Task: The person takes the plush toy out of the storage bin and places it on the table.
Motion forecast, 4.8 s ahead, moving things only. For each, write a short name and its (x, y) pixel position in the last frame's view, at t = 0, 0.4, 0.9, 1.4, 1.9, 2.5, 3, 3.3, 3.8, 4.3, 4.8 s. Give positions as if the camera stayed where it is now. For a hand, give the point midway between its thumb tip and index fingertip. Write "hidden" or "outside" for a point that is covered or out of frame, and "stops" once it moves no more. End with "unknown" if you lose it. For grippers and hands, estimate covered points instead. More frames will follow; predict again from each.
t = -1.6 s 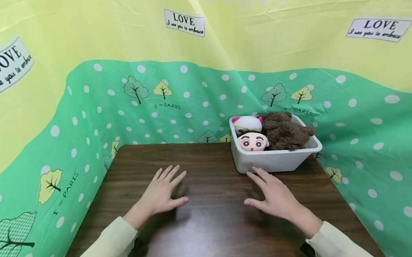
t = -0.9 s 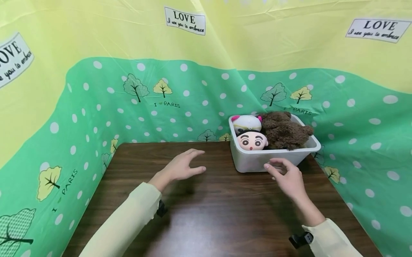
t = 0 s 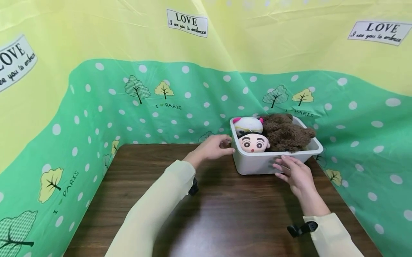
cartoon boy plush with striped shirt and orange shorts: (254, 145) (254, 145) (255, 145) (258, 145) (259, 146) (261, 144) (255, 130) (239, 123) (203, 124) (170, 134) (156, 141)
left hand: (240, 146) (248, 137) (257, 137) (259, 140) (263, 141) (266, 133) (257, 114) (238, 106) (200, 109) (168, 121) (154, 128)

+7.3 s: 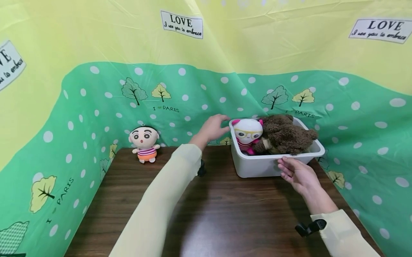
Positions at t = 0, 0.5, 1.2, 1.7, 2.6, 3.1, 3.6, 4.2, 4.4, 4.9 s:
pink and white plush with yellow glasses: (248, 135) (250, 134) (250, 137) (251, 139) (252, 131) (251, 123) (236, 105) (190, 122) (183, 131) (183, 140)
left hand: (237, 123) (253, 125) (252, 133) (254, 135) (257, 124) (255, 110) (233, 91) (186, 108) (181, 117) (182, 127)

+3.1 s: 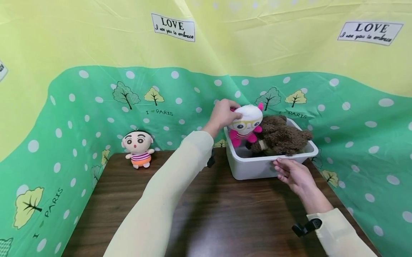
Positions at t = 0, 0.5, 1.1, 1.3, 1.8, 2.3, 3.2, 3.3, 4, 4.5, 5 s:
pink and white plush with yellow glasses: (245, 126) (230, 108) (184, 126) (177, 135) (177, 143) stops
left hand: (248, 111) (227, 93) (180, 111) (175, 121) (176, 131) (177, 128) (206, 120) (216, 121) (267, 123) (286, 130) (288, 137)

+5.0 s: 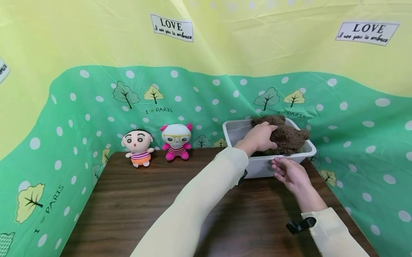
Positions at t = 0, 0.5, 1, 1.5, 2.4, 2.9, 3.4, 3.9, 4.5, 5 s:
brown teddy bear in beige shirt: (287, 140) (285, 140) (286, 140) (288, 141) (285, 136) (273, 111) (243, 112) (197, 125) (153, 152) (130, 168)
left hand: (286, 136) (282, 140) (283, 136) (286, 132) (291, 113) (271, 81) (236, 80) (186, 97) (142, 126) (118, 142)

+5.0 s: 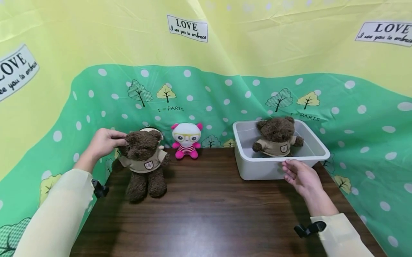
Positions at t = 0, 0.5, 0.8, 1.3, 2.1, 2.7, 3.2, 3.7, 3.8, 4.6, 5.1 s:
left hand: (132, 139) (129, 145) (133, 148) (136, 144) (144, 133) (216, 121) (255, 120) (278, 130) (280, 129) (284, 133) (284, 136)

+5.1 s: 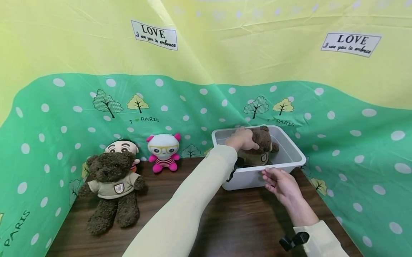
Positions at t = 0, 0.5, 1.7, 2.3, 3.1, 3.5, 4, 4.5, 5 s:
brown teddy bear in beige shirt: (259, 148) (262, 150) (265, 143) (251, 129) (203, 127) (174, 140) (161, 172) (159, 183) (161, 181)
left hand: (262, 143) (264, 142) (271, 124) (248, 103) (193, 97) (164, 113) (156, 143) (153, 157) (156, 155)

